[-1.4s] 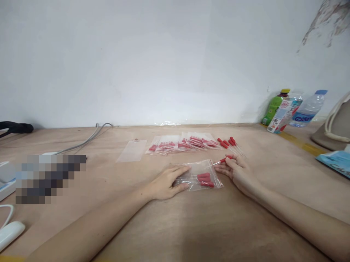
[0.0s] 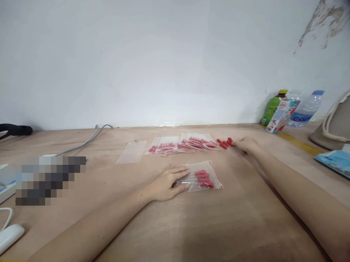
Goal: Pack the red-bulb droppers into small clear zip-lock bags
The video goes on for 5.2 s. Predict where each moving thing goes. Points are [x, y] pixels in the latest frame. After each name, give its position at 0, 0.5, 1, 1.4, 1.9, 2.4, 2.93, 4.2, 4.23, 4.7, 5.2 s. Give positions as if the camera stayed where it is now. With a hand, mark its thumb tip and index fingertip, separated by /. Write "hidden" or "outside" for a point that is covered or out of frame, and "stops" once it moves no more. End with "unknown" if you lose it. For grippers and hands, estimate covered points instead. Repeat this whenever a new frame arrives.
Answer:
clear zip-lock bag: [201, 177] [201, 177] [201, 176] [201, 176] [199, 176] [199, 175] [200, 177] [186, 144] stops
clear zip-lock bag: [132, 152] [132, 152] [132, 152] [132, 152] [132, 152] [132, 152] [132, 152] [123, 166] [122, 169] [189, 186] [198, 180]
red-bulb dropper: [234, 144] [236, 144] [235, 136] [225, 154] [204, 168] [197, 169] hidden hidden hidden hidden hidden
red-bulb dropper: [236, 148] [236, 148] [236, 148] [236, 148] [236, 148] [236, 148] [236, 148] [236, 148] [236, 148] [236, 148] [232, 142]
right hand: [230, 144]/[236, 147] [229, 140]/[236, 145] [230, 132]/[234, 138] [222, 151]/[232, 144] [213, 165]/[211, 165] [205, 165]/[207, 166] [203, 165]/[206, 168] [183, 157]/[183, 156] [190, 156]/[189, 155] [232, 144]/[234, 144] [227, 139]/[230, 144]

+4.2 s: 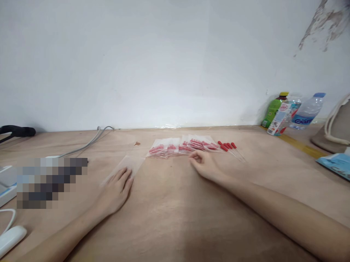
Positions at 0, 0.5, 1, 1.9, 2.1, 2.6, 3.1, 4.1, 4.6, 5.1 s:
clear zip-lock bag: [124, 170] [191, 189] [199, 183] [200, 183] [200, 181] [199, 182] [198, 180] [203, 181] stops
red-bulb dropper: [237, 150] [237, 150] [233, 145] [225, 162] [222, 165] [210, 178] [203, 180] [205, 190] stops
red-bulb dropper: [229, 151] [229, 151] [229, 151] [229, 151] [229, 151] [229, 151] [229, 151] [229, 151] [229, 152] [230, 144]
left hand: [132, 178]/[132, 171] [181, 205]/[192, 195] [191, 193]/[197, 183] [192, 194]/[197, 179] [192, 194]/[198, 177] [192, 193]/[197, 175] [192, 192]/[198, 178] [189, 194]/[189, 187] [189, 195]/[192, 190] [189, 194]/[197, 188]
right hand: [191, 158]/[190, 157] [233, 146]/[235, 146] [228, 141]/[231, 146] [225, 158]/[227, 156] [221, 162]/[225, 160] [217, 180]/[214, 179] [211, 177]/[213, 177] [224, 169]/[221, 168] [228, 153]/[233, 156] [229, 145]/[231, 147]

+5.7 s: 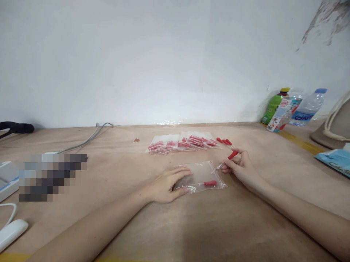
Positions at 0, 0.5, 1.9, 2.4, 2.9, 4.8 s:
red-bulb dropper: [226, 160] [212, 172] [201, 181] [201, 181] [201, 181] hidden
red-bulb dropper: [232, 146] [232, 146] [232, 146] [229, 146] [218, 162] hidden
right hand: [222, 159]/[232, 151] [220, 172]/[218, 170] [226, 144]/[231, 143] [229, 142]/[230, 142] [220, 161]/[224, 156] unknown

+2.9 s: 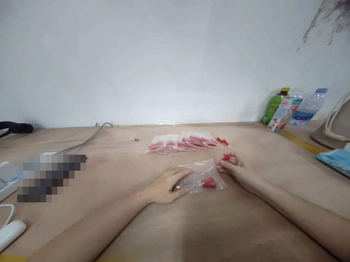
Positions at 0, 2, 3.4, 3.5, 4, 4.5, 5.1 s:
red-bulb dropper: [229, 146] hidden [204, 173] [202, 173] hidden hidden hidden
red-bulb dropper: [223, 143] [223, 143] [223, 143] [223, 143] [223, 143] [223, 144] [228, 150]

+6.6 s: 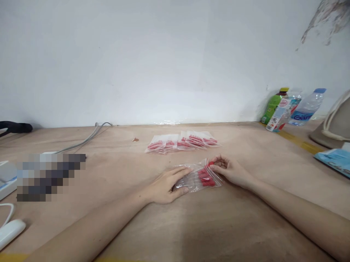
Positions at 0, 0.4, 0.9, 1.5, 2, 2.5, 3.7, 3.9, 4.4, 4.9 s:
clear zip-lock bag: [197, 175] [197, 175] [198, 176] [200, 179] [191, 177] [188, 168] [186, 165] stops
left hand: [188, 190]/[194, 169] [188, 190]/[194, 169] [188, 190]/[194, 170] [185, 187]/[195, 174] [183, 176]/[184, 165] [181, 175]/[184, 163] [184, 176]/[188, 174] [190, 177]/[193, 177] [189, 175]/[189, 177] [175, 175]/[176, 175]
right hand: [210, 166]/[212, 164] [208, 166]/[208, 164] [208, 165]/[203, 166] [207, 167]/[205, 162] [211, 188]/[200, 174] [201, 180]/[193, 170] [199, 175]/[200, 177] [196, 176]/[198, 178] [195, 176]/[197, 179] [199, 176]/[201, 178]

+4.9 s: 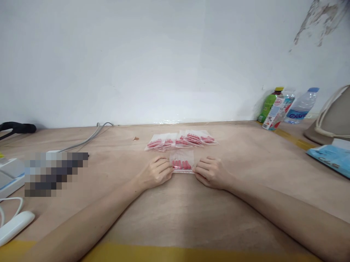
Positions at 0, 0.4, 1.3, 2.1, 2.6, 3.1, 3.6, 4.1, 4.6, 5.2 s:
clear zip-lock bag: [182, 162] [182, 161] [136, 167] [128, 149] stops
clear zip-lock bag of droppers: [155, 141] [155, 141] [155, 141] [155, 143] [179, 155] [180, 158] [180, 154] [180, 154] [185, 156] [185, 156]
left hand: [173, 171]/[174, 171] [170, 167]/[165, 170] [137, 184]/[139, 177] [161, 146]/[164, 142] [183, 170]/[188, 164] [179, 170]/[181, 171] [186, 165]/[186, 167] [186, 166]/[186, 167] [176, 166]/[176, 167] [181, 167]/[179, 168]
right hand: [196, 172]/[198, 174] [196, 171]/[199, 173] [197, 171]/[192, 170] [197, 170]/[192, 170] [190, 168]/[187, 168] [192, 167]/[190, 169] [189, 164]/[189, 166] [191, 163]/[190, 167] [200, 161]/[200, 164] [184, 165]/[186, 168]

